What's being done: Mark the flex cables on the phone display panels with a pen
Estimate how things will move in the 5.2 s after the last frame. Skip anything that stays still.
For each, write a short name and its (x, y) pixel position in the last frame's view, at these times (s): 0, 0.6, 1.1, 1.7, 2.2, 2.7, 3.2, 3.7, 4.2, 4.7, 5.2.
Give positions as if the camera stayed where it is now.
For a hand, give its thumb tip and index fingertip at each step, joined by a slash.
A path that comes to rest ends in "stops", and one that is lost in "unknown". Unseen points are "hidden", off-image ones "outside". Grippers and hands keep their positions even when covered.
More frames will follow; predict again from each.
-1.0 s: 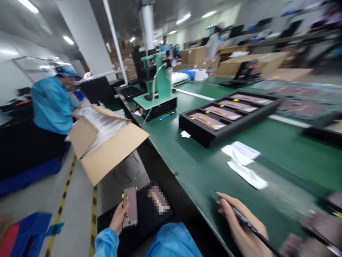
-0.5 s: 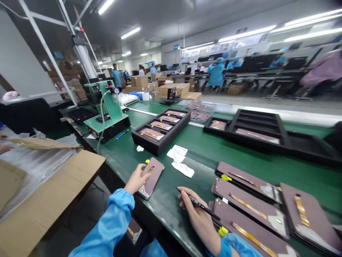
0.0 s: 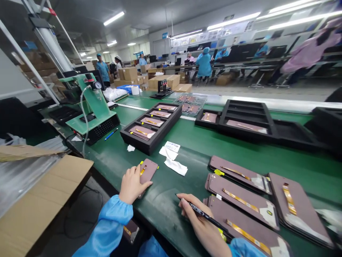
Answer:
black marker pen: (203, 214) (215, 207) (210, 204) (202, 207) (202, 207) (218, 218) (222, 215) (236, 205) (225, 202) (204, 206) (202, 204)
pink display panel with orange flex cable: hidden (166, 197) (190, 223) (190, 224) (190, 224) (194, 226) (194, 226) (194, 226) hidden hidden hidden
pink display panel with orange flex cable: hidden hidden hidden hidden hidden hidden (147, 172) (179, 225) (191, 222) stops
left hand: (149, 180)/(141, 166) (170, 206)/(164, 188) (184, 222)/(182, 205) (186, 219)/(182, 206) (186, 220)/(183, 207) (155, 180)/(144, 165) (154, 176)/(141, 158) (176, 206)/(175, 204) (185, 219)/(173, 189) (184, 216)/(182, 206) (185, 217)/(183, 205)
right hand: (183, 202)/(177, 198) (194, 195)/(187, 191) (188, 198)/(188, 200) (184, 203)/(186, 208) (184, 204)/(186, 209) (193, 201)/(193, 202) (195, 197)/(196, 200) (206, 188)/(207, 190) (197, 192)/(198, 196) (185, 201)/(188, 207) (183, 202)/(185, 206)

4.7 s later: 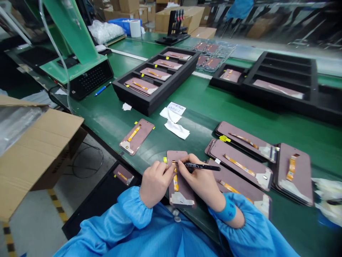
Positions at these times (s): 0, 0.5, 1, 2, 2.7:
black marker pen: (199, 166) (196, 165) (221, 173) (211, 170) (235, 166)
pink display panel with orange flex cable: hidden hidden hidden (138, 128) (177, 179)
left hand: (174, 173)/(174, 165) (175, 174)/(175, 165) (163, 159)/(161, 152) (143, 134)/(133, 117) (175, 172)/(171, 157)
right hand: (179, 162)/(180, 167) (177, 162)/(177, 165) (191, 159)/(193, 161) (189, 158)/(188, 161) (206, 150)/(206, 154)

